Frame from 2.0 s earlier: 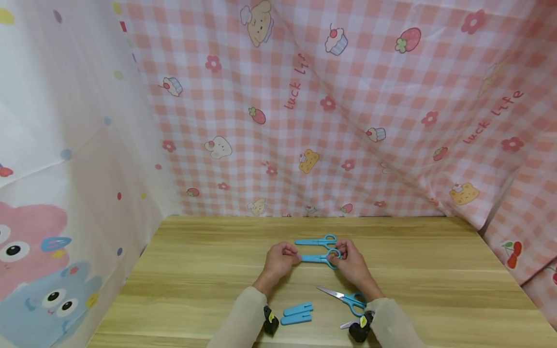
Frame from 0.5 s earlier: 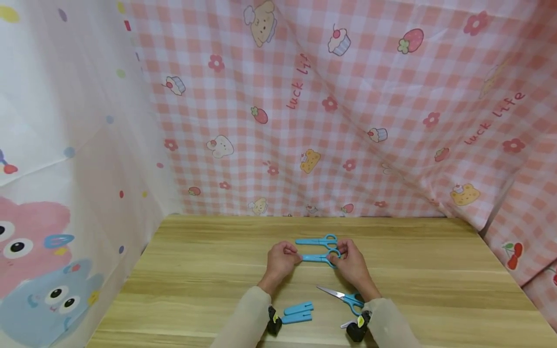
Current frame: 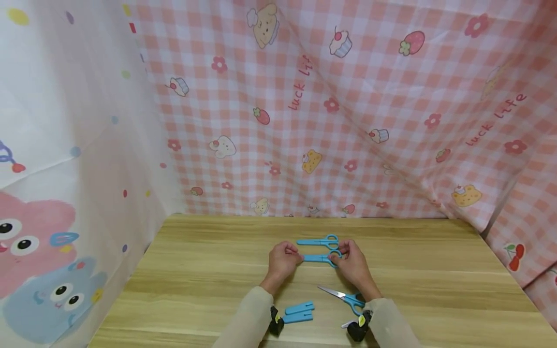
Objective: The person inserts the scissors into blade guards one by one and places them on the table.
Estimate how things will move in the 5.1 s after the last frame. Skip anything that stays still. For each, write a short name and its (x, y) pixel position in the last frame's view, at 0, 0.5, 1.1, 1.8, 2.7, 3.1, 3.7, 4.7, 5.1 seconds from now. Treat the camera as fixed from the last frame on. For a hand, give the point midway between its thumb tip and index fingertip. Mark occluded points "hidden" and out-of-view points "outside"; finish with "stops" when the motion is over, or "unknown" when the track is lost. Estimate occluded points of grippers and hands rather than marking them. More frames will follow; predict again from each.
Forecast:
left hand: (298, 252) (293, 252) (292, 263) (298, 284) (299, 294) (300, 296) stops
right hand: (331, 247) (335, 246) (346, 256) (348, 278) (348, 292) stops

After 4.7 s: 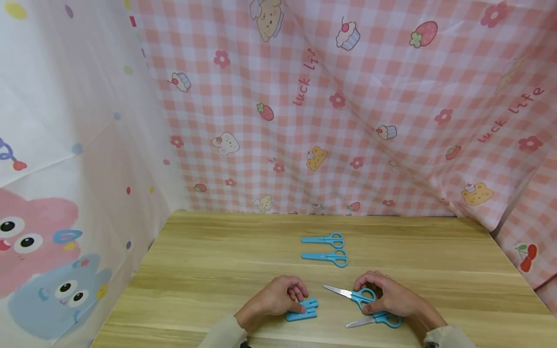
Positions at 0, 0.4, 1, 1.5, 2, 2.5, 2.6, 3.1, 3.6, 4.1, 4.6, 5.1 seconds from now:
blue-handled scissors: (352, 295) (356, 292) (355, 290) (355, 290) (357, 288) (358, 283) (358, 282) (359, 277) (359, 274) (358, 272) (355, 271) (351, 268)
blue blade guard: (305, 304) (305, 304) (305, 304) (305, 303) (304, 302) (304, 299) (304, 299) (303, 293) (300, 287) (299, 279) (298, 275) (297, 269)
left hand: (304, 298) (303, 298) (303, 298) (303, 298) (302, 296) (303, 292) (304, 292) (302, 287) (298, 278) (297, 272) (295, 268) (295, 262)
right hand: (353, 294) (354, 293) (354, 290) (352, 286) (353, 283) (354, 279) (354, 278) (355, 273) (354, 269) (354, 268) (350, 266) (347, 264)

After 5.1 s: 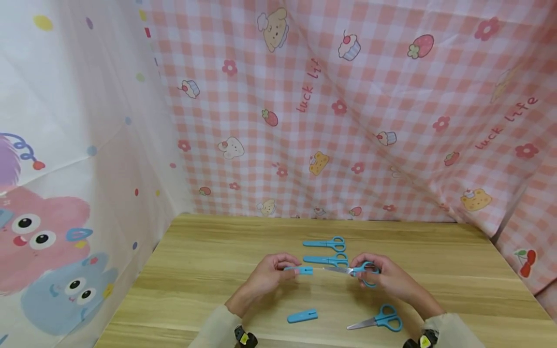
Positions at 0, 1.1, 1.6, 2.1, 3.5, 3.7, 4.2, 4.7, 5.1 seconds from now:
blue-handled scissors: (352, 271) (350, 267) (350, 267) (348, 268) (343, 265) (342, 265) (341, 264) stops
blue blade guard: (299, 271) (301, 265) (302, 266) (303, 266) (306, 265) (307, 264) stops
left hand: (297, 263) (302, 259) (303, 260) (303, 260) (306, 259) (306, 258) stops
right hand: (348, 266) (347, 261) (344, 261) (343, 261) (339, 258) (338, 258) stops

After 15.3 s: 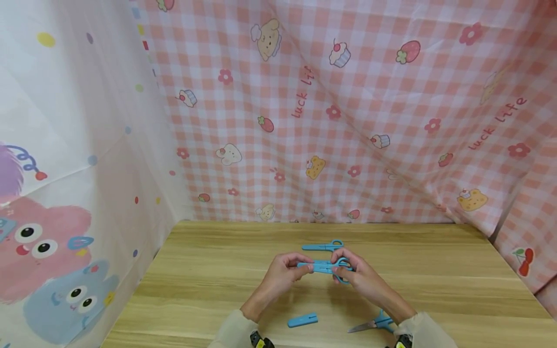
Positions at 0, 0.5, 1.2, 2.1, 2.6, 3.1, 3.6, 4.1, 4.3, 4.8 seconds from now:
blue-handled scissors: (332, 268) (332, 267) (332, 267) (334, 270) (334, 271) (333, 276) (333, 278) stops
blue blade guard: (315, 267) (315, 266) (316, 266) (317, 269) (316, 270) (316, 274) (316, 276) stops
left hand: (311, 261) (312, 258) (309, 258) (308, 262) (305, 262) (303, 266) stops
right hand: (327, 260) (328, 259) (330, 260) (335, 260) (338, 261) (338, 265) stops

